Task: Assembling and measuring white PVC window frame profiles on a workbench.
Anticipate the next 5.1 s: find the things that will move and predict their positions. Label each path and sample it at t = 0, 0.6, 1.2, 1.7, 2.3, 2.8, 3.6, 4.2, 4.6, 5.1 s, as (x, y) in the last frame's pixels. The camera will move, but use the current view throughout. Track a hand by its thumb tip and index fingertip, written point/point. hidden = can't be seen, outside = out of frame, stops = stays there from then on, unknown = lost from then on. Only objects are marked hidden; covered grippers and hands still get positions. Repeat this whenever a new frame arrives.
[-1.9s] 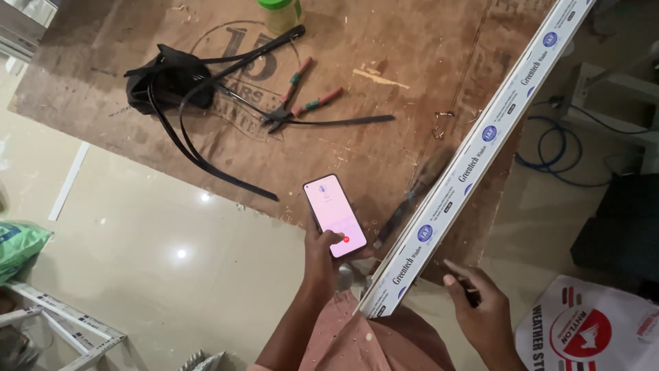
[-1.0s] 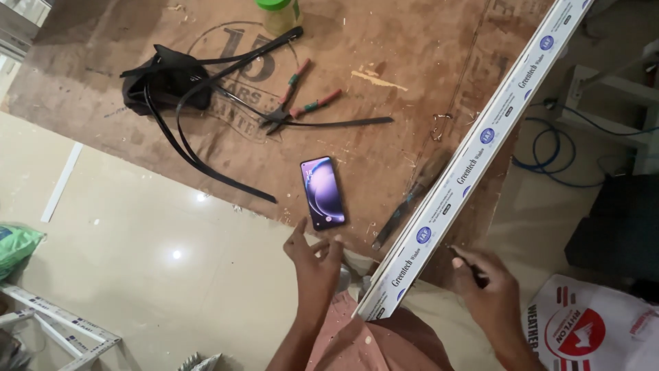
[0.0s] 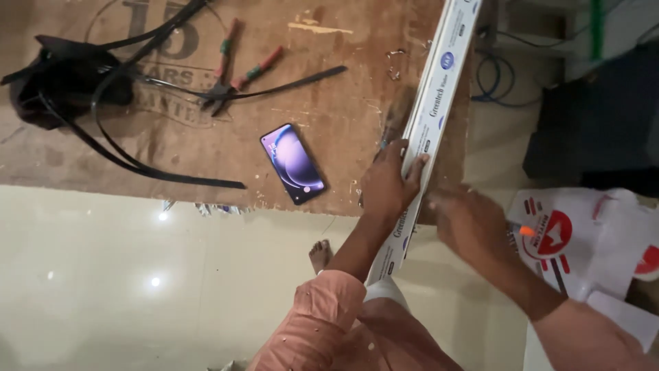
black and orange utility knife: (494, 222) (482, 232) (498, 174) (494, 170) (473, 257) (499, 254) (470, 262) (469, 280) (471, 274) (455, 282)
white PVC window profile: (432, 129) (429, 148) (430, 147) (427, 152) (427, 157) (422, 162) (426, 158) (427, 159) (426, 160) (427, 165)
right hand: (445, 212)/(432, 196) (456, 228)/(450, 213) (457, 169)/(451, 161) (456, 161)/(453, 149) (429, 253)/(421, 242) (457, 236)/(451, 223) (433, 255)/(425, 244) (426, 275)/(418, 268) (436, 262)/(429, 252) (422, 279)/(412, 269)

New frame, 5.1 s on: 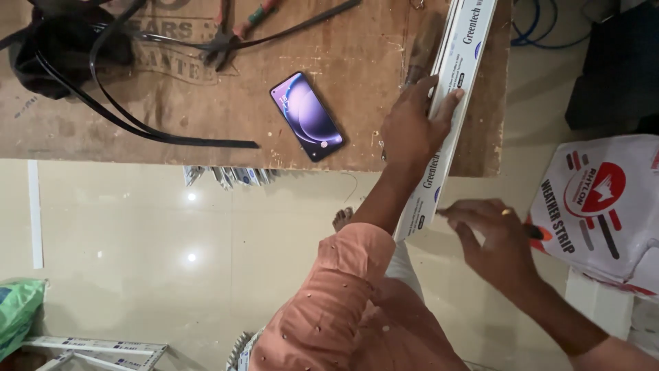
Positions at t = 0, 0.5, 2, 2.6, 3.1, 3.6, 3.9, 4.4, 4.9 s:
black and orange utility knife: (494, 224) (511, 215) (508, 227) (513, 219) (487, 237) (488, 223) (486, 204) (554, 194) (501, 177)
white PVC window profile: (451, 98) (448, 97) (446, 99) (449, 96) (452, 83) (459, 81) (457, 83) (461, 71) (467, 62)
right hand: (455, 225)/(443, 215) (460, 217)/(447, 206) (458, 223)/(446, 212) (461, 222)/(448, 211) (436, 228)/(442, 203) (450, 225)/(441, 213) (454, 202)/(458, 197) (525, 170)/(527, 187) (492, 154)/(491, 142)

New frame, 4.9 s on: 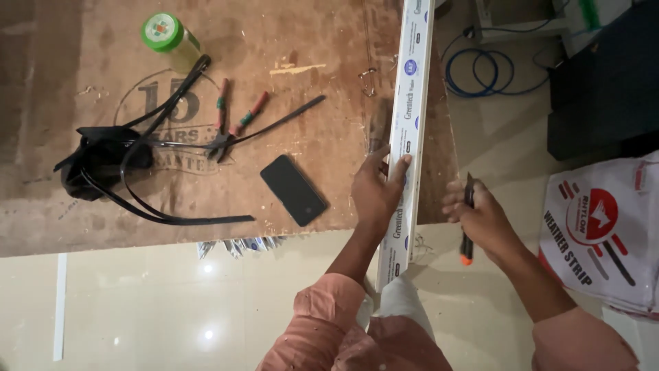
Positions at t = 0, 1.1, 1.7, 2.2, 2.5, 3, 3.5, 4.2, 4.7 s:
black and orange utility knife: (467, 222) (518, 179) (539, 210) (530, 229) (521, 247) (498, 291) (490, 311) (469, 335) (505, 339)
white PVC window profile: (407, 134) (438, 66) (465, 61) (359, 169) (376, 225) (366, 233) (366, 239) (338, 249) (355, 245)
left hand: (407, 159)/(388, 147) (456, 75)/(425, 61) (467, 144)/(446, 118) (357, 156)/(330, 135) (407, 256)/(356, 211) (419, 296)/(358, 233) (425, 299)/(361, 240) (381, 287)/(320, 237) (423, 299)/(352, 252)
right hand: (454, 203)/(453, 192) (494, 160)/(493, 164) (514, 204)/(513, 212) unknown

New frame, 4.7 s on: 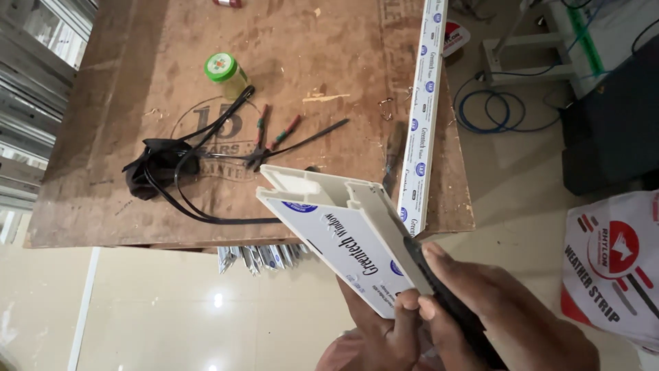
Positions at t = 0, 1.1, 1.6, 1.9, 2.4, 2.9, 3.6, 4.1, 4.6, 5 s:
black and orange utility knife: (453, 304) (435, 315) (427, 314) (418, 310) (441, 359) outside outside outside outside (473, 335)
white PVC window profile: (350, 245) (339, 247) (334, 249) (323, 249) (293, 246) (277, 252) (297, 281) (300, 298) (300, 338) (355, 323)
left hand: (404, 292)/(348, 252) (389, 296)/(339, 253) (386, 302)/(341, 257) (369, 290)/(326, 260) (328, 280)/(292, 250) (281, 257)/(243, 242) (183, 223)/(185, 195) (247, 187)/(252, 167) (299, 172)/(307, 158) (367, 129)/(376, 109)
right hand: (435, 315)/(429, 253) (425, 322)/(418, 268) (418, 314)/(408, 265) (414, 319)/(407, 284) (433, 356)/(418, 315) outside/(439, 348) outside outside outside/(567, 370) outside/(459, 335)

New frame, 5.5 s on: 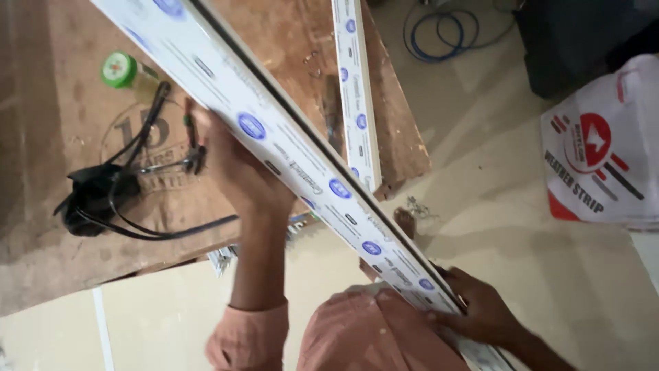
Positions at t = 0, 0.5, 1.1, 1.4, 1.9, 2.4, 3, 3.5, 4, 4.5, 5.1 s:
black and orange utility knife: (449, 283) (476, 262) (507, 216) (531, 181) (606, 72) (408, 33) outside outside (264, 121) (259, 131) (259, 131)
white PVC window profile: (304, 165) (336, 160) (538, 191) (521, 166) (490, 116) (372, 82) (333, 19) outside outside outside (329, 10)
wooden-handled metal file: (332, 108) (332, 108) (332, 108) (332, 108) (332, 108) (332, 108) (332, 108) (332, 108) (332, 108) (336, 162) (279, 124)
left hand: (194, 118)/(219, 79) (288, 155)/(294, 158) (437, 270)/(437, 257) (391, 294)/(392, 281) (459, 252)/(424, 189) (383, 170)/(366, 115) (367, 147)/(321, 105) (363, 137)/(319, 102) (366, 132)/(322, 109) (364, 133)/(322, 107) (375, 150)/(338, 124)
right hand: (427, 322)/(428, 286) (443, 297)/(452, 272) (537, 174)/(546, 157) unknown

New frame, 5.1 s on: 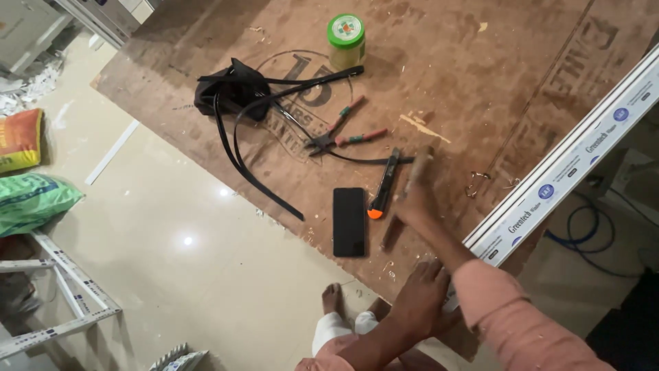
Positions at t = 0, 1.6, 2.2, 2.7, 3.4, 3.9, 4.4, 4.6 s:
black and orange utility knife: (385, 185) (334, 162) (326, 160) stops
white PVC window profile: (551, 191) (572, 199) (532, 190) (512, 192) (419, 146) (431, 95) (427, 77) (424, 74)
wooden-handled metal file: (408, 201) (346, 149) (339, 148) stops
red-handled pliers: (342, 129) (341, 117) (324, 120) stops
black rubber gasket strip: (345, 158) (318, 161) stops
left hand: (457, 314)/(451, 263) outside/(439, 334) (416, 302)/(428, 231) (379, 312)/(404, 237) (355, 224)/(375, 198) (393, 198)/(370, 155) (408, 208)/(381, 153) (402, 189)/(379, 138)
right hand: (391, 196)/(428, 159) (335, 154)/(367, 125) (540, 210)/(563, 208) (537, 212)/(504, 191) (427, 93)/(474, 56) (431, 64)/(468, 12) (405, 84)/(444, 59) (406, 70)/(441, 45)

